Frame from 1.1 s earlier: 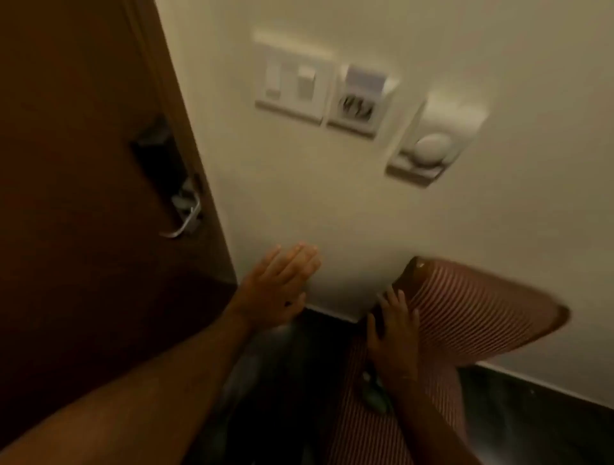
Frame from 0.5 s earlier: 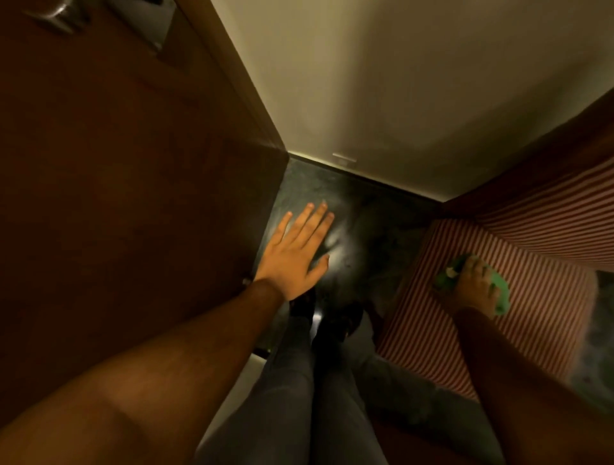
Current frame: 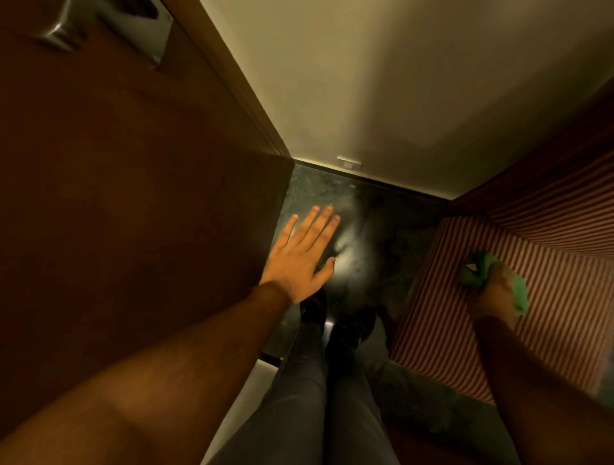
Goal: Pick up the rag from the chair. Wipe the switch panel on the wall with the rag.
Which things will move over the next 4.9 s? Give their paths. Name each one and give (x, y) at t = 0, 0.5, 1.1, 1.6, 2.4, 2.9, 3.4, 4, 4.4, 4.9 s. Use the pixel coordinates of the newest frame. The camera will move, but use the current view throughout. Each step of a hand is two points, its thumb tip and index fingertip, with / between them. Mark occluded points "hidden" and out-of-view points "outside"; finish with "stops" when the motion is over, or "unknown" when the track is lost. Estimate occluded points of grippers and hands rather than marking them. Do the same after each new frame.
green rag: (493, 283) (547, 222) hidden hidden hidden hidden hidden hidden hidden hidden
left hand: (331, 255)/(330, 212) (353, 205)/(349, 134) (422, 27)/outside unknown
right hand: (479, 289)/(499, 269) (519, 268)/(547, 210) outside unknown

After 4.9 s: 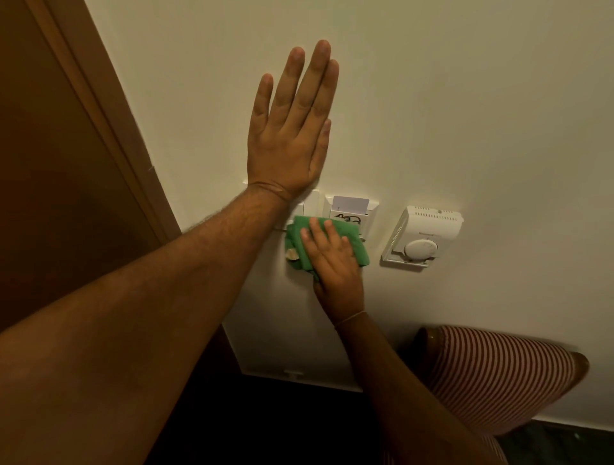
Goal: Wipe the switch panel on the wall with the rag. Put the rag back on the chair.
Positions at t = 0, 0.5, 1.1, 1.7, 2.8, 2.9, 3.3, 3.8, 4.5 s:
green rag: (326, 244) (320, 239) (338, 238) (349, 236) (341, 245) (357, 253) (368, 287) (421, 389) outside
left hand: (319, 118)/(317, 61) (321, 117)/(319, 59) (318, 115)/(317, 58) (320, 116)/(318, 56) (319, 118)/(321, 61) (319, 119)/(321, 62) (325, 193)/(313, 146) (365, 402)/(359, 365) outside/(362, 437)
right hand: (329, 260)/(314, 224) (321, 253)/(304, 221) (337, 252)/(323, 218) (342, 246)/(335, 217) (332, 257)/(321, 231) (347, 268)/(341, 237) (363, 310)/(351, 271) (409, 409)/(405, 372) outside/(416, 444)

